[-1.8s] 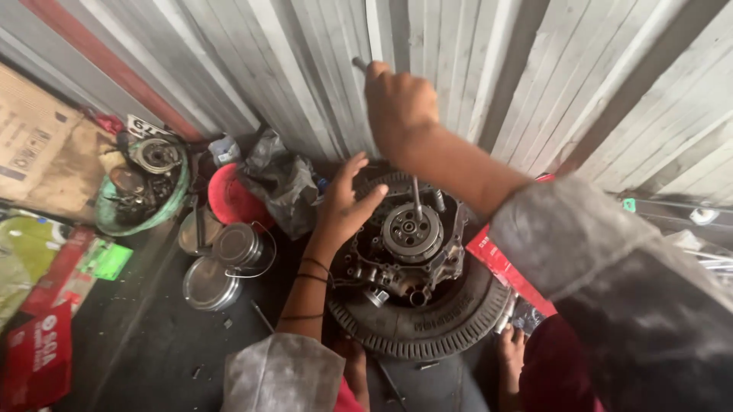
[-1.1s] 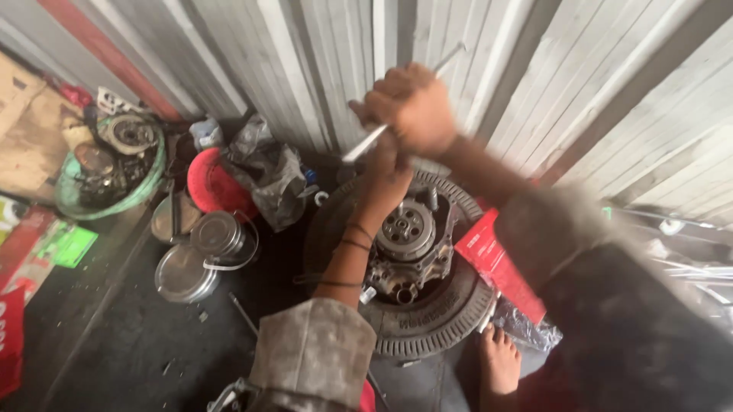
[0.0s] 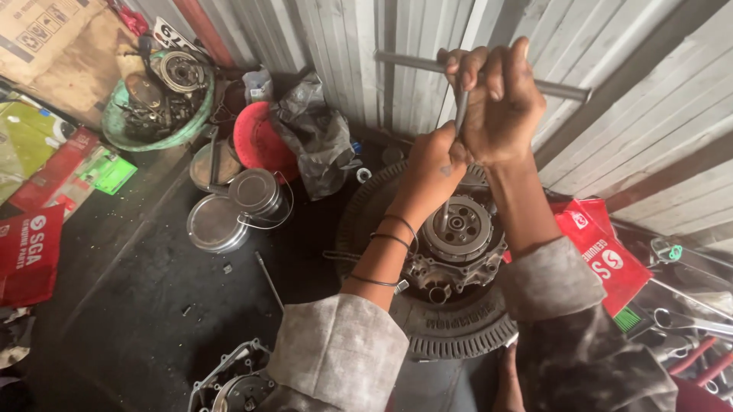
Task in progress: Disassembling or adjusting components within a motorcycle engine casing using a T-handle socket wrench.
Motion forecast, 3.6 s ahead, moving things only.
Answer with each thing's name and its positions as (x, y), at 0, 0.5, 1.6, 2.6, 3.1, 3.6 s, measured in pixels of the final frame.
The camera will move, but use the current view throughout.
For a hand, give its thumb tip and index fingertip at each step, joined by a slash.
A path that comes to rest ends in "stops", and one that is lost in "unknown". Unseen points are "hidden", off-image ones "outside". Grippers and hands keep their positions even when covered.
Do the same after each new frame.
large steel T-handle socket wrench: (462, 109) (487, 121) (490, 147) hidden hidden (487, 160)
left hand: (460, 147)/(461, 147) (491, 151)/(489, 153) (502, 42)/(511, 27) unknown
right hand: (540, 46)/(501, 92) (544, 32)/(526, 73) (475, 98)/(484, 107) unknown

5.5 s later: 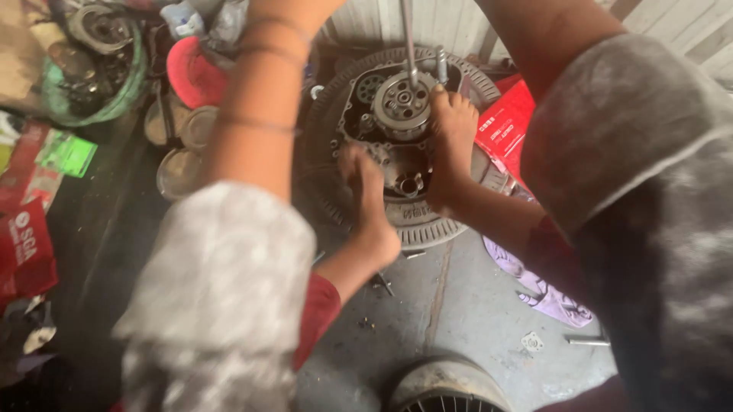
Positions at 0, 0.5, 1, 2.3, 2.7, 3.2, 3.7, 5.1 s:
large steel T-handle socket wrench: (408, 23) hidden hidden (554, 31) (546, 77) (557, 90) (555, 66) (553, 46)

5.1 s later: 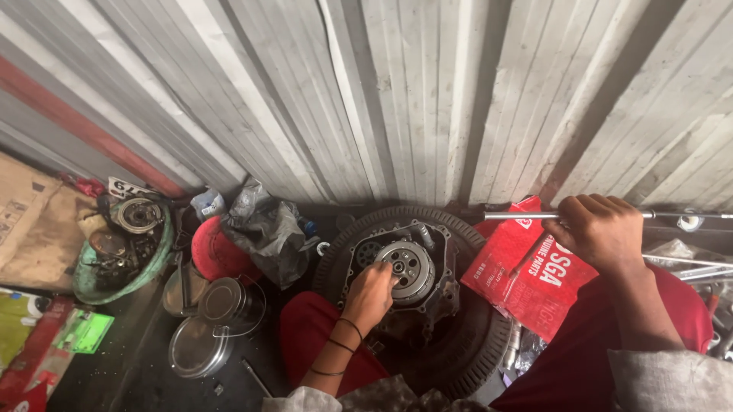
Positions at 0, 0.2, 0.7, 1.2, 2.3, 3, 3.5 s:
large steel T-handle socket wrench: (550, 220) (547, 219) (548, 222) (549, 225) (546, 229) (544, 232) (539, 241)
left hand: (394, 279)/(391, 276) (385, 286)/(393, 279) (398, 272)/(386, 285) (382, 287)/(386, 281) (400, 278)/(382, 278) (398, 279)/(381, 271) (432, 243)/(439, 238)
right hand: (546, 219)/(570, 219) (545, 220)/(569, 217) (543, 219)/(567, 220) (543, 218)/(569, 224) (540, 227)/(563, 227) (539, 226)/(561, 230) (547, 244)/(558, 234)

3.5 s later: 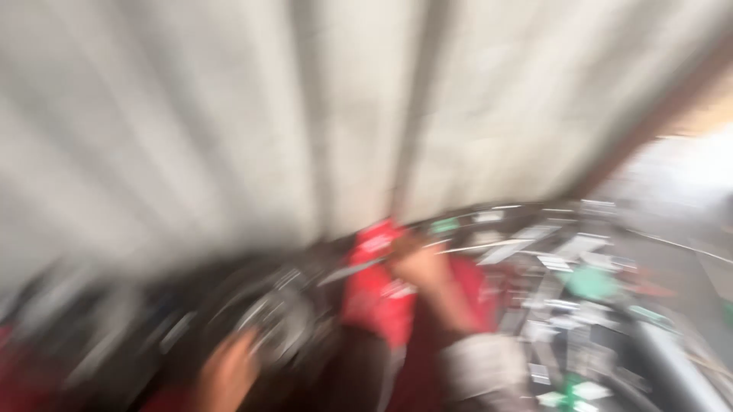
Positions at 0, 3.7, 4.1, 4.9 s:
large steel T-handle socket wrench: (378, 265) hidden (273, 285) (242, 305)
left hand: (293, 307)/(298, 298) (267, 386)/(269, 376) (276, 393)/(275, 380) (283, 388)/(267, 376)

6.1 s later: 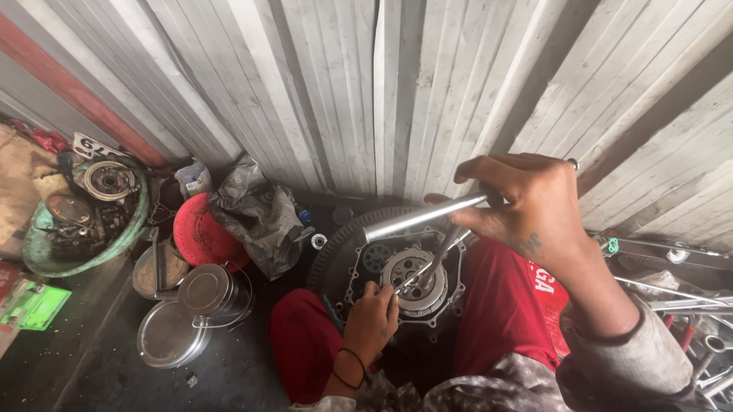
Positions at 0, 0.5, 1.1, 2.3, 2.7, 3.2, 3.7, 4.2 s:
large steel T-handle socket wrench: (464, 220) (414, 210) (427, 199) (460, 220) (472, 223) (476, 232) (485, 207) (513, 229)
right hand: (437, 202)/(468, 182) (396, 201)/(422, 184) (413, 172)/(439, 162) (433, 224)/(464, 195) (451, 252)/(470, 213) (449, 221)/(494, 205) (476, 196)/(501, 174) (510, 223)/(538, 190)

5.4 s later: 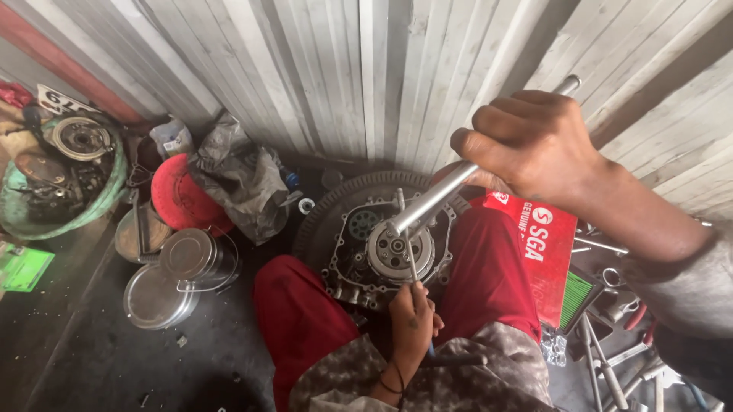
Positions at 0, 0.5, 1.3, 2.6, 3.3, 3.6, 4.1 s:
large steel T-handle socket wrench: (458, 183) (497, 173) (538, 191) (524, 199) (486, 153) (433, 166) (414, 160)
thin socket wrench with blue T-handle: (413, 275) (412, 265) (402, 297) (393, 296) (411, 274) stops
left hand: (420, 281)/(432, 294) (415, 273)/(414, 293) (406, 334)/(399, 350) (386, 329)/(381, 353) (409, 297)/(404, 315) (411, 292)/(405, 309) (412, 292)/(403, 313)
right hand: (447, 183)/(476, 145) (492, 152)/(519, 127) (525, 183)/(555, 146) (519, 193)/(539, 152) (486, 117)/(498, 89) (405, 138)/(459, 119) (390, 151)/(440, 128)

